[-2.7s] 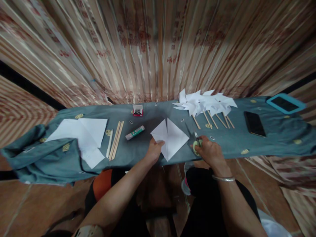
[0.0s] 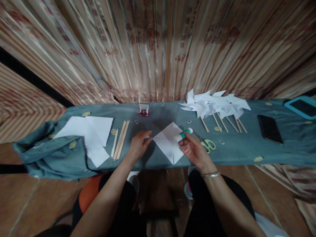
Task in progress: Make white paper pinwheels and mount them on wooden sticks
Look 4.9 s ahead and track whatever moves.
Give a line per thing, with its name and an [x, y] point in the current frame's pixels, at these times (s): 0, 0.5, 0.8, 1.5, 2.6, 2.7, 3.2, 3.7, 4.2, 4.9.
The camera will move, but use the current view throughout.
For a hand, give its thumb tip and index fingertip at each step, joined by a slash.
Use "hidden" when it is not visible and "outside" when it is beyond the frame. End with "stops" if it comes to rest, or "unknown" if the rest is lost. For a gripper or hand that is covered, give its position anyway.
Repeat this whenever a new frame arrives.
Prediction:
green and white glue stick: [186, 134] [193, 131] [187, 135] [182, 135] [178, 134] [178, 134] [177, 135] [177, 137] [179, 136] [182, 135]
left hand: [153, 139]/[155, 134] [161, 144]/[165, 135] [178, 161]/[178, 148] stops
right hand: [185, 132]/[183, 137] [187, 133]/[187, 136] [181, 138]/[182, 137] [177, 139]/[179, 137] [173, 138]/[176, 137] [172, 139]/[175, 138] [171, 140]/[174, 139] [173, 142]/[175, 142] unknown

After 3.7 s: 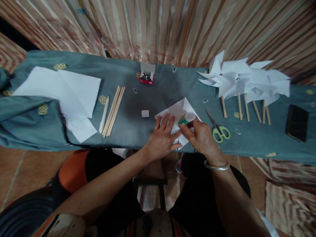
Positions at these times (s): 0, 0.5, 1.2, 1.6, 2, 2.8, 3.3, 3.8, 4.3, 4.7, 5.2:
green and white glue stick: [187, 118] [189, 118] [193, 117] [194, 119] [192, 120] [187, 119] [187, 117] [190, 116] [203, 116] [213, 112] [202, 112]

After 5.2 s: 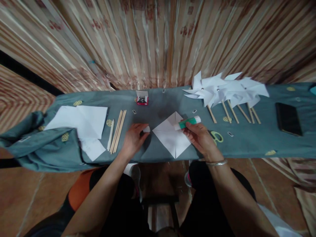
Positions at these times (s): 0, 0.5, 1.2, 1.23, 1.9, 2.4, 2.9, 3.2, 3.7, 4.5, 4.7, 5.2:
green and white glue stick: [189, 122] [176, 127] [173, 130] [173, 131] [142, 121] [140, 122] stops
white glue stick cap: [147, 129] [159, 131] [160, 133] [160, 133] [132, 128] stops
left hand: [148, 132]/[149, 127] [161, 135]/[161, 128] [162, 137]/[163, 130] [162, 137]/[163, 130] [139, 127]/[137, 123] [165, 149]/[171, 144] [167, 148]/[170, 146] [168, 145]/[170, 144] [171, 147]/[173, 148] [172, 143]/[171, 146] stops
right hand: [186, 124]/[183, 123] [175, 129]/[176, 126] [171, 133]/[172, 130] [170, 133]/[172, 130] [181, 132]/[180, 129] [187, 145]/[178, 141] [189, 147]/[178, 142] [189, 146]/[179, 142] [180, 146]/[179, 144] [186, 145]/[178, 139] stops

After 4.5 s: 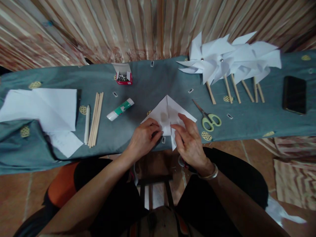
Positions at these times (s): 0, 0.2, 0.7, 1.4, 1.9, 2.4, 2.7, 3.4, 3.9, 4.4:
left hand: [162, 131]/[161, 134] [162, 131]/[161, 134] [162, 132]/[161, 134] [162, 133]/[161, 135] [162, 133]/[161, 135] [162, 132]/[161, 132] [166, 137]/[168, 134] [153, 128]/[157, 127] [168, 141]/[168, 137] [166, 145]/[167, 143]
right hand: [177, 133]/[169, 127] [179, 134]/[169, 126] [177, 133]/[168, 124] [173, 135]/[164, 125] [174, 134]/[165, 125] [171, 135]/[163, 123] [172, 134]/[163, 123] [183, 126]/[179, 119] [185, 128]/[178, 122] [181, 138]/[179, 135]

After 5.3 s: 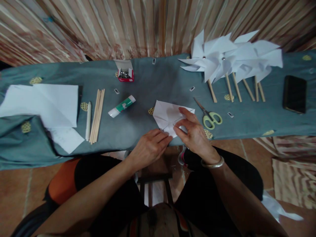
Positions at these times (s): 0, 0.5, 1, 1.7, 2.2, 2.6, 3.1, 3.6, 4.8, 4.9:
left hand: [168, 144]/[172, 139] [169, 144]/[172, 140] [169, 145]/[172, 141] [169, 144]/[173, 141] [169, 145]/[171, 142] [170, 144]/[171, 142] [167, 140]/[171, 137] [164, 135]/[167, 132] [161, 135]/[162, 134] [160, 135]/[161, 134]
right hand: [175, 127]/[174, 129] [174, 128]/[175, 128] [174, 129]/[174, 128] [175, 128]/[170, 124] [176, 130]/[166, 125] [174, 134]/[163, 125] [185, 121]/[177, 111] [184, 122]/[180, 116] [188, 137]/[180, 127] [188, 137]/[181, 128]

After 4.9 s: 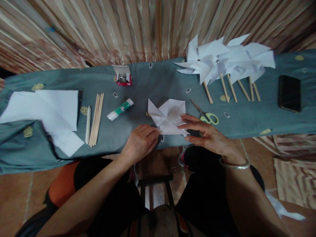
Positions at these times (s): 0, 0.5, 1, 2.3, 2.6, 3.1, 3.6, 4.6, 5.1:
left hand: [158, 136]/[159, 135] [158, 138]/[159, 137] [165, 143]/[173, 135] [166, 142]/[171, 136] [166, 142]/[171, 136] [166, 142]/[171, 137] [165, 141]/[170, 137] [151, 128]/[157, 125] [167, 144]/[167, 138]
right hand: [185, 138]/[178, 129] [182, 135]/[178, 131] [175, 125]/[174, 127] [173, 124]/[172, 126] [173, 124]/[171, 125] [173, 128]/[164, 125] [172, 131]/[162, 125] [185, 118]/[183, 112] [184, 121]/[182, 116]

